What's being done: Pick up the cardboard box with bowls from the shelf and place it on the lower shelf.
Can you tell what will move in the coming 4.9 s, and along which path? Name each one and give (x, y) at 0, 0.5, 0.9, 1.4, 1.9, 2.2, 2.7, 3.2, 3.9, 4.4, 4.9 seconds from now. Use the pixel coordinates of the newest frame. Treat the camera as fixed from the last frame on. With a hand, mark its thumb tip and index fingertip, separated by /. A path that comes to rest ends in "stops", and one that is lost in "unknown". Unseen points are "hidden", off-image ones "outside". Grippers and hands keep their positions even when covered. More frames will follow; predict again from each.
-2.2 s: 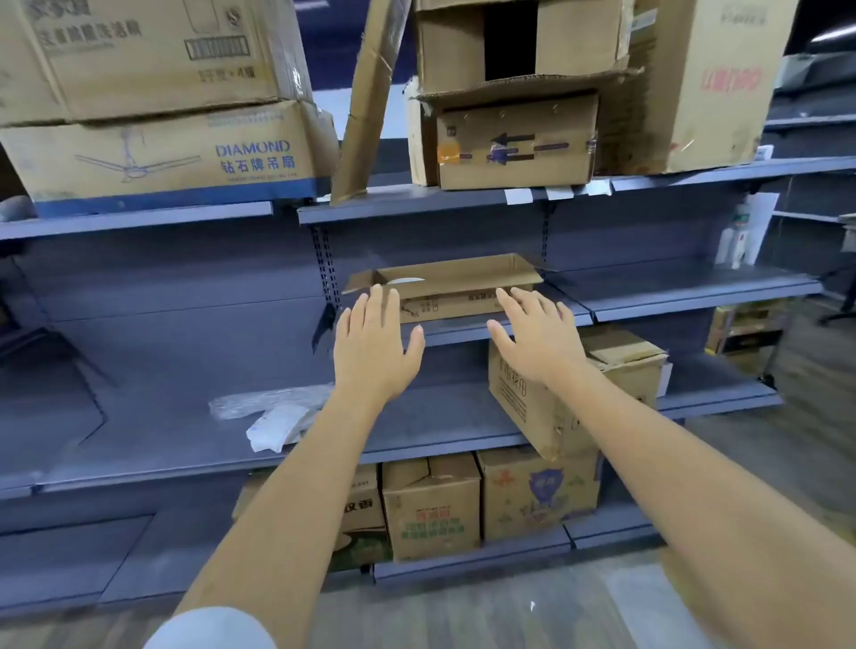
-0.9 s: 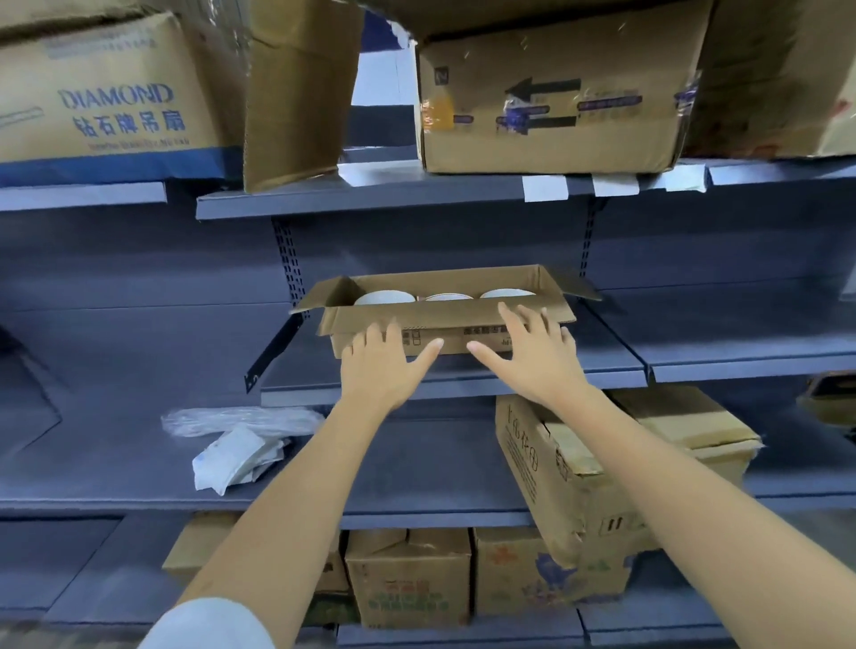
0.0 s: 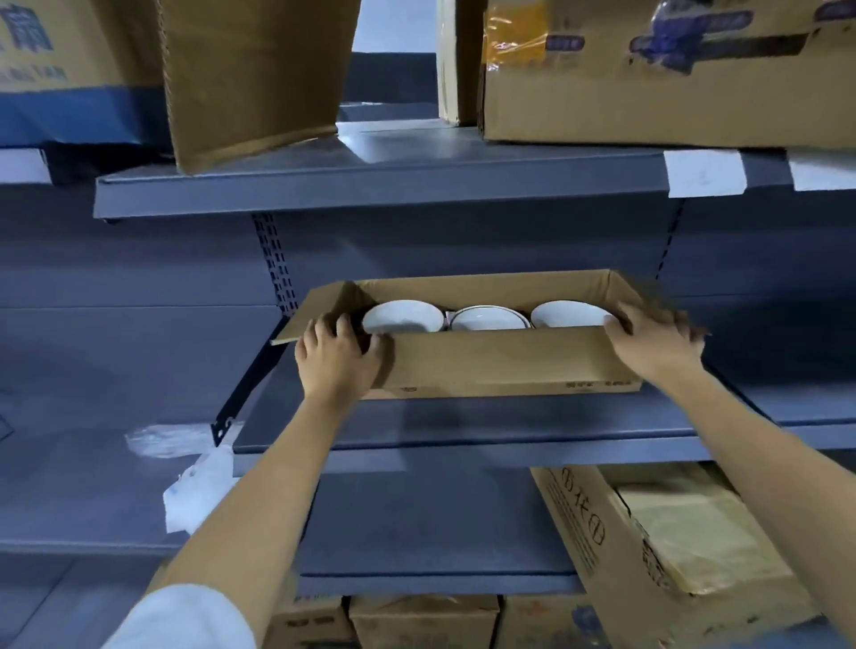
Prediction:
open cardboard box with bowls: (492, 335) (495, 335) (495, 336) (477, 329) (322, 375) (147, 458) outside outside outside outside outside
left hand: (377, 332)/(344, 317) (345, 326)/(334, 317) (334, 334)/(336, 336) (298, 340)/(302, 343) (48, 467)/(72, 461) outside outside outside outside outside outside
right hand: (612, 318)/(621, 303) (637, 324)/(627, 301) (646, 324)/(632, 318) (638, 314)/(618, 297) (476, 324)/(457, 320) (344, 365)/(342, 347) (146, 445)/(159, 429) (23, 488)/(43, 477) outside (27, 441)/(39, 442) (111, 441)/(133, 419)

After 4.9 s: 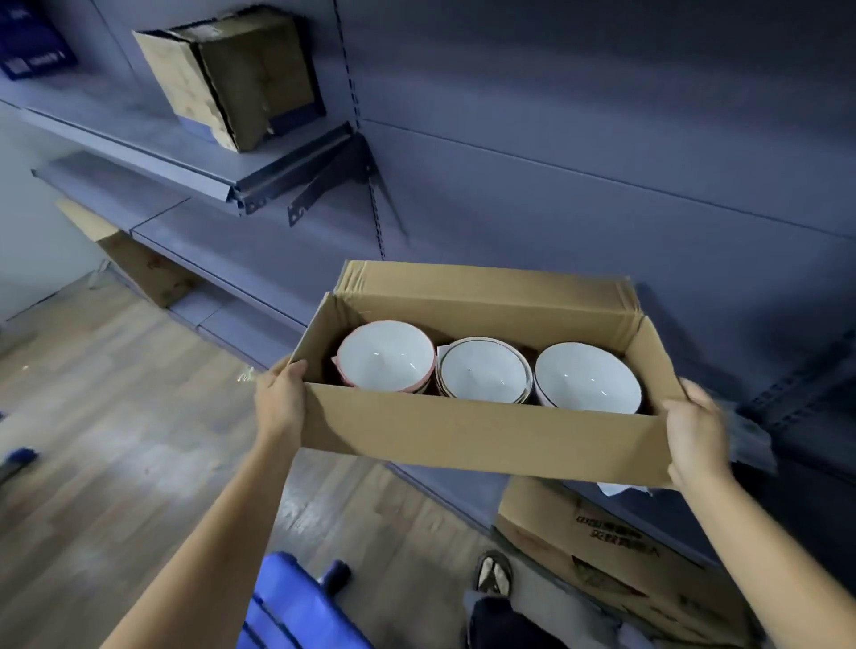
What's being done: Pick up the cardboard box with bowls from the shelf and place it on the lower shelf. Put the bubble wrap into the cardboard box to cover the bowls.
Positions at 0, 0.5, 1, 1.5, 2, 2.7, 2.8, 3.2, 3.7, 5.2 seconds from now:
open cardboard box with bowls: (484, 379) (487, 338) (484, 323) (425, 312) (416, 336) (428, 378) (431, 374) (447, 343) stops
left hand: (302, 365)/(312, 365) (322, 317)/(331, 313) (347, 286)/(352, 284) (326, 260)/(332, 265) (322, 287)/(332, 292) (336, 334)/(341, 332) (339, 331)/(343, 330) (363, 310)/(369, 310) (364, 308)/(371, 297) unknown
right hand: (670, 399)/(675, 368) (646, 364)/(651, 342) (634, 372)/(648, 353) (543, 386)/(552, 366) (527, 413)/(534, 391) (526, 449)/(535, 426) (527, 442)/(539, 422) (541, 406)/(553, 390) (541, 406)/(552, 384) (543, 400)/(553, 379)

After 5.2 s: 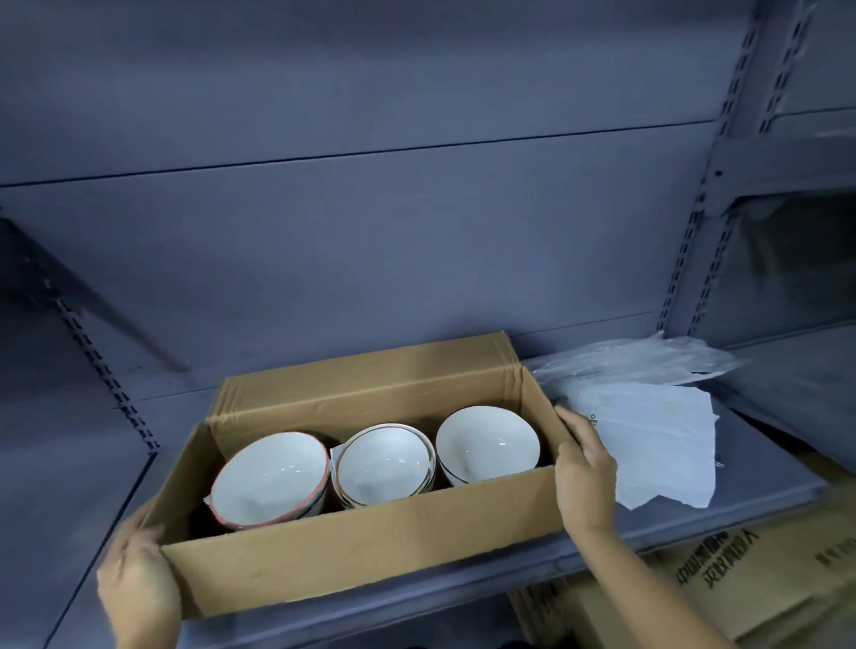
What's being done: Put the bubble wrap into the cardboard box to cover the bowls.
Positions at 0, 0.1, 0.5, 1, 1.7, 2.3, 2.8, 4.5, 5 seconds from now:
large clear plastic wrap: (631, 361) (631, 361) (631, 361) (677, 294) (415, 365) (373, 432) (358, 416) (378, 429) (416, 423)
right hand: (566, 441)/(551, 405) (556, 423)/(547, 403) (566, 370)/(545, 373) (593, 293)/(589, 289) (506, 331)/(473, 323) (503, 427)/(496, 421) (538, 364)/(468, 365) (472, 388)/(486, 418) (476, 393)/(483, 403)

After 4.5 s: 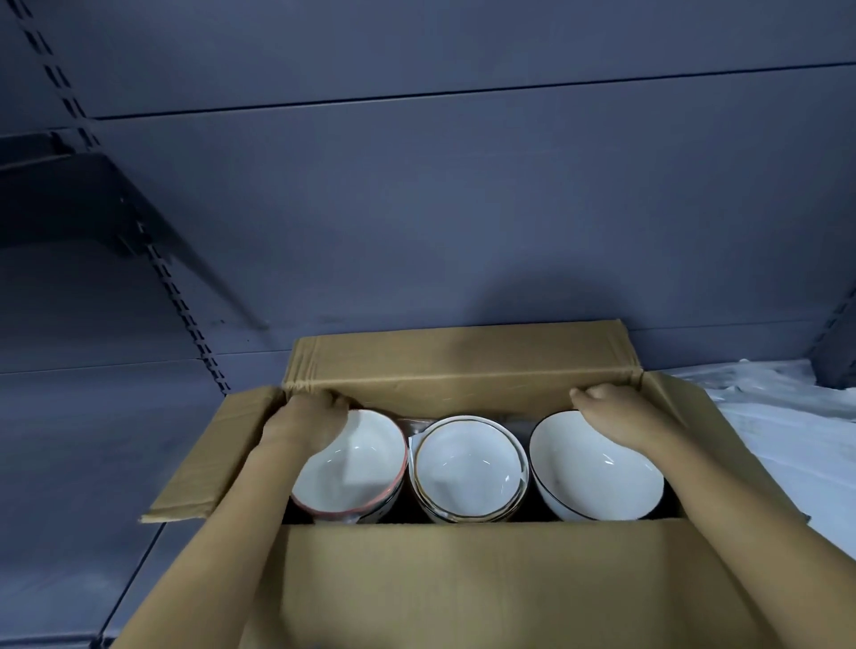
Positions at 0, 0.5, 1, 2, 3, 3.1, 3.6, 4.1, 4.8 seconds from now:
large clear plastic wrap: (461, 422) (505, 421) hidden hidden hidden hidden hidden hidden hidden
narrow clear plastic wrap: (742, 379) (742, 379) (742, 379) (735, 375) (621, 238) (588, 256) (411, 423) (439, 443) (447, 504)
left hand: (339, 392)/(341, 399) (438, 390)/(418, 401) (479, 392)/(482, 393) (590, 400)/(585, 362) (603, 394)/(580, 357) (608, 369)/(577, 338) (397, 366)/(371, 364) (312, 392)/(322, 401) (473, 540)/(468, 539)
right hand: (575, 389)/(591, 428) (578, 395)/(590, 409) (596, 367)/(607, 415) (793, 385)/(761, 391) (707, 285)/(700, 273) (672, 308)/(660, 294) (543, 448)/(505, 410) (565, 457)/(548, 455) (596, 500)/(579, 515)

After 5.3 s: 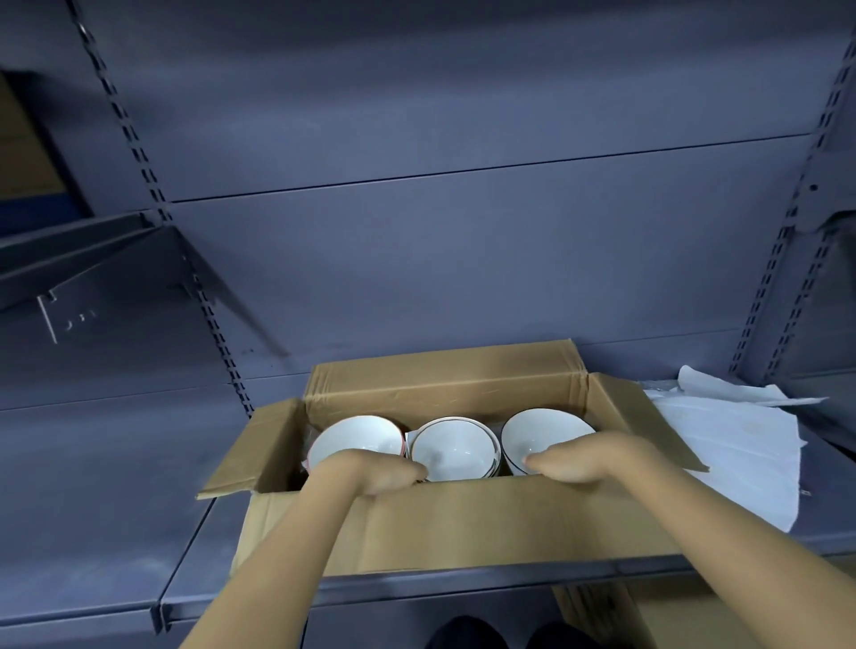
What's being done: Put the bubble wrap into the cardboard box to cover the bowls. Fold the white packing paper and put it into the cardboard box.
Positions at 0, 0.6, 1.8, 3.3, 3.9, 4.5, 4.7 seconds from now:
white packing paper sheet: (738, 452) (738, 452) (738, 452) (751, 335) (520, 362) (531, 405) (532, 413)
left hand: (431, 472)/(422, 468) (425, 472)/(430, 468) (491, 485)/(463, 483) (498, 500)/(463, 489) (472, 382)/(450, 330) (485, 382)/(504, 385) (498, 401)/(501, 397)
right hand: (529, 461)/(533, 470) (478, 468)/(493, 497) (530, 477)/(554, 466) (787, 319)/(765, 292) (575, 360)/(563, 340) (592, 413)/(587, 422) (589, 431)/(594, 428)

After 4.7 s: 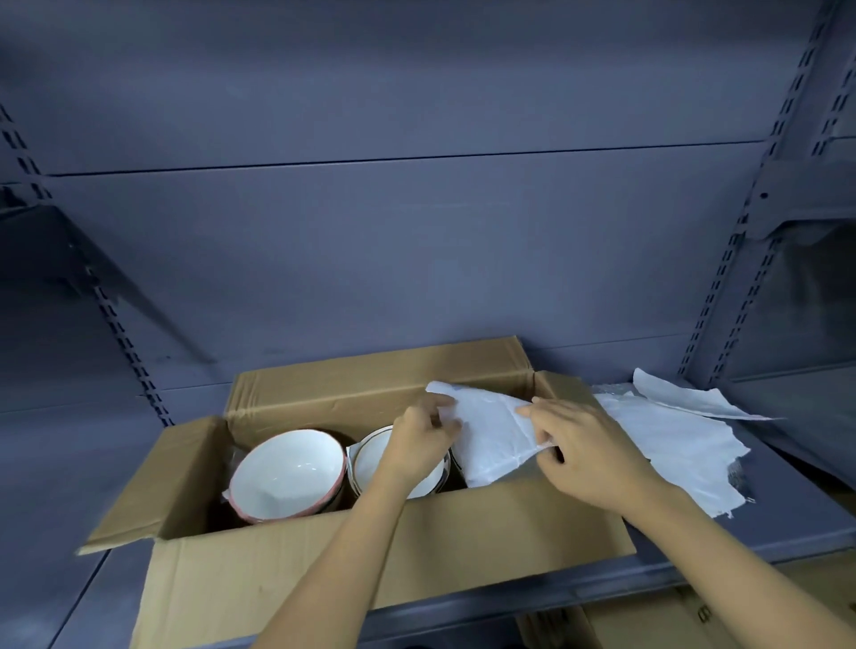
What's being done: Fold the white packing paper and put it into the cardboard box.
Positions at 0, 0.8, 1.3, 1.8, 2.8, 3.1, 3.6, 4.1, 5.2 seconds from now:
white packing paper sheet: (488, 432) (495, 445) (495, 457) (505, 459) (509, 454) (516, 452) (514, 448) (505, 448) (497, 451)
left hand: (453, 416)/(455, 410) (485, 423)/(476, 404) (476, 411)/(470, 407) (483, 427)/(482, 415) (520, 476)/(497, 399) (525, 474)/(510, 399) (524, 472)/(517, 390) (511, 459)/(490, 422) (532, 451)/(489, 398)
right hand: (549, 450)/(554, 449) (491, 419)/(489, 409) (487, 406)/(489, 414) (501, 399)/(496, 389) (495, 400)/(494, 411) (505, 378)/(498, 385) (506, 375)/(499, 384) (498, 395)/(501, 419) (489, 390)/(490, 406)

